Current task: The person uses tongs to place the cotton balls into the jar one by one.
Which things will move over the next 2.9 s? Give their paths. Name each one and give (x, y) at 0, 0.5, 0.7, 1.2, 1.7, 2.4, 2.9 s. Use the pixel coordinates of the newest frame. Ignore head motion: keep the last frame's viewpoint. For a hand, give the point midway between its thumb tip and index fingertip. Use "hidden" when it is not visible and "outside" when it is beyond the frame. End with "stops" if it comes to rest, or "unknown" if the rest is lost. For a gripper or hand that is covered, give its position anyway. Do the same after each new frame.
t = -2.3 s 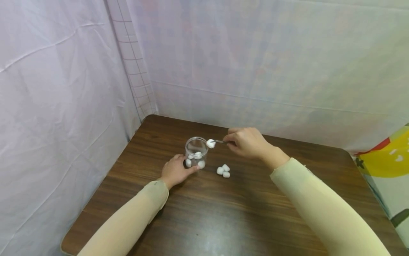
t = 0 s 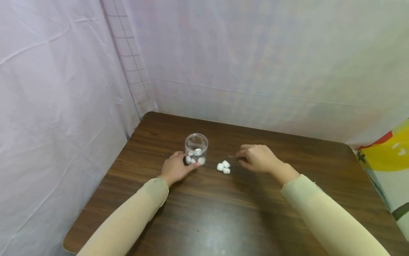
metal tongs: (235, 158) (234, 167) (235, 168) (235, 170) (233, 170) (234, 170) (241, 167)
right hand: (243, 159) (246, 167) (247, 169) (246, 170) (245, 171) (245, 170) (252, 168)

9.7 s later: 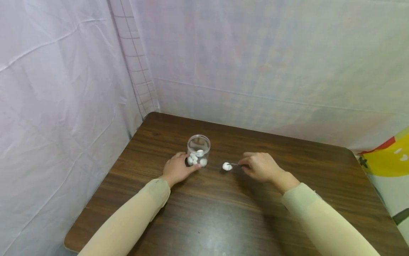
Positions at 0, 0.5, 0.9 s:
metal tongs: (235, 164) (239, 148) (224, 135)
white cotton ball: (226, 166) (229, 150) (215, 138)
right hand: (246, 166) (249, 151) (236, 138)

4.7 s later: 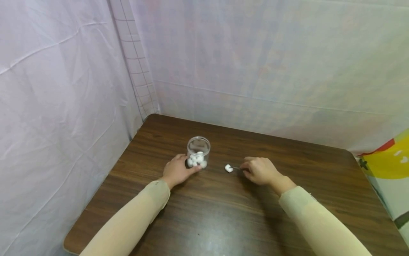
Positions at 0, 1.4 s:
metal tongs: (237, 168) (226, 141)
white cotton ball: (229, 169) (217, 141)
right hand: (247, 169) (237, 143)

